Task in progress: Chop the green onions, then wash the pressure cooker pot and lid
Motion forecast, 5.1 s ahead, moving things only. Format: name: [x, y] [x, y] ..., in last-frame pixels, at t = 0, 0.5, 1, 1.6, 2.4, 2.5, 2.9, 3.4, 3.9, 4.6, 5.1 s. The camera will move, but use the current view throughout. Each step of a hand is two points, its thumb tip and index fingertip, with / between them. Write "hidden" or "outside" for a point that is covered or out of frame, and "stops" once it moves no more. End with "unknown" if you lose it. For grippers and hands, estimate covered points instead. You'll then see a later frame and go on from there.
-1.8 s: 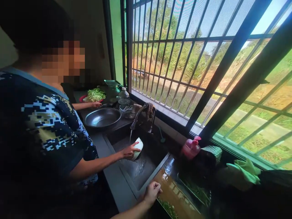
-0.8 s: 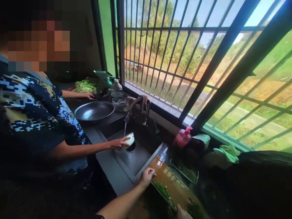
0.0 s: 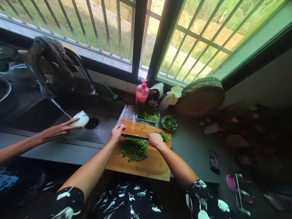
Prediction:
kitchen cleaver with dark handle: [134, 137] [134, 141] [133, 149] [132, 146] [132, 146] [132, 149] [135, 140] [135, 146] [136, 141] [139, 135] [137, 143]
left hand: [124, 126]/[123, 128] [125, 128]/[124, 129] [123, 132]/[122, 133] [122, 131]/[121, 132] [121, 132]/[120, 133] [121, 134]/[120, 134] [125, 126]/[124, 127] [125, 129]/[124, 130] [129, 126]/[127, 127] [130, 123]/[129, 125] [130, 125]/[129, 126]
right hand: [149, 142]/[150, 141] [149, 146]/[150, 144] [148, 149]/[148, 147] [147, 147]/[148, 146] [147, 149]/[148, 147] [147, 150]/[148, 148] [149, 142]/[150, 141] [150, 148]/[150, 146] [151, 142]/[152, 141] [152, 140]/[153, 139] [152, 143]/[153, 142]

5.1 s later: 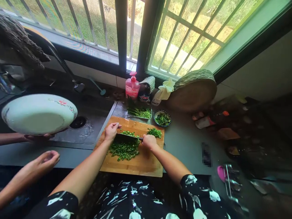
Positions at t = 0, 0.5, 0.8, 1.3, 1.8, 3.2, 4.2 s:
kitchen cleaver with dark handle: [127, 139] [128, 136] [128, 137] [128, 136] [130, 138] [132, 136] [133, 137]
left hand: [119, 121]/[119, 122] [119, 121]/[118, 122] [120, 121]/[120, 122] [120, 121]/[120, 122] [129, 122]/[129, 123] [131, 121]/[131, 122] [134, 121]/[134, 122]
right hand: [143, 138]/[144, 137] [142, 140]/[143, 138] [143, 139]/[144, 138] [142, 142]/[143, 140] [143, 148]/[145, 147] [139, 151]/[142, 151] [144, 150]/[146, 149]

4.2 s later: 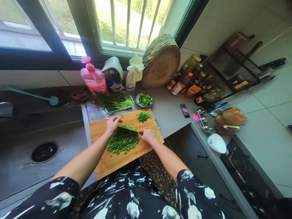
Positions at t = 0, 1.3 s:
left hand: [120, 118]/[120, 119] [127, 117]/[126, 118]

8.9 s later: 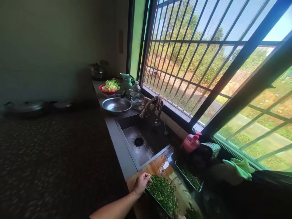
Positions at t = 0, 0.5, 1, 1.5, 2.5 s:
kitchen cleaver with dark handle: [158, 204] [157, 204] [155, 206] [152, 211] [158, 191]
left hand: [152, 173]/[151, 177] [153, 176]/[151, 176] [151, 180]/[149, 180] [148, 181]/[148, 181] [152, 169]/[151, 169]
right hand: [169, 210]/[169, 201] outside outside outside [173, 214]/[175, 214]

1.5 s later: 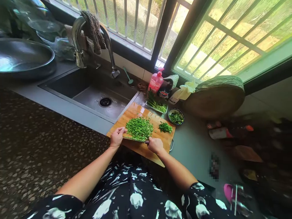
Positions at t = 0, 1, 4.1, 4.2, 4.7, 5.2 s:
kitchen cleaver with dark handle: [135, 141] [136, 129] [141, 126] [146, 127] [154, 127] [152, 125]
left hand: [124, 128]/[124, 128] [124, 118]/[124, 119] [84, 147]/[82, 150] [89, 143]/[88, 145] [113, 126]/[112, 125] [120, 125]/[120, 124]
right hand: [148, 142]/[150, 142] [149, 134]/[151, 133] [150, 137]/[151, 139] [153, 138]/[155, 140] [157, 142]/[160, 144] [153, 138]/[156, 139]

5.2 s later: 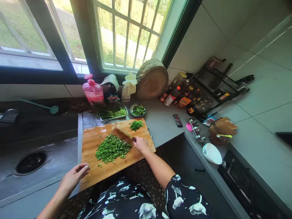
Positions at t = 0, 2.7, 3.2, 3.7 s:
kitchen cleaver with dark handle: [124, 134] hidden hidden [100, 154]

